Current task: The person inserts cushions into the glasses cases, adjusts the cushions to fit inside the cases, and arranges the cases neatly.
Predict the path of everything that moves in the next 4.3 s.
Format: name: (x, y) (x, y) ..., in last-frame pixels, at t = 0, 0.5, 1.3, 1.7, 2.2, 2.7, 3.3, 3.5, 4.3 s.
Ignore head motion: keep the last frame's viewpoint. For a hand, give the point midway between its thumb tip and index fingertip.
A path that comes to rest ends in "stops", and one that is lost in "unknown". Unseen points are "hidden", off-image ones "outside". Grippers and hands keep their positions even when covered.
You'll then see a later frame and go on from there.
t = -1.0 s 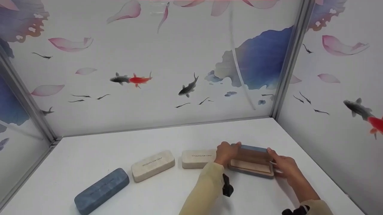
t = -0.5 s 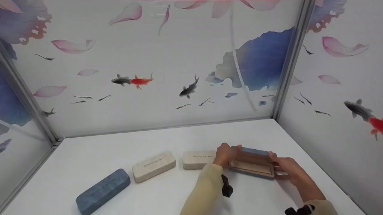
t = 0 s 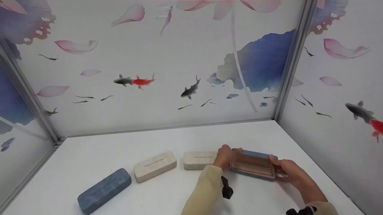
left hand: (239, 150) (238, 153) (238, 156) (238, 156) (237, 157) (237, 159) (237, 161) (238, 162) (233, 158)
right hand: (273, 158) (272, 160) (272, 163) (273, 163) (273, 164) (273, 166) (273, 169) (273, 170) (268, 160)

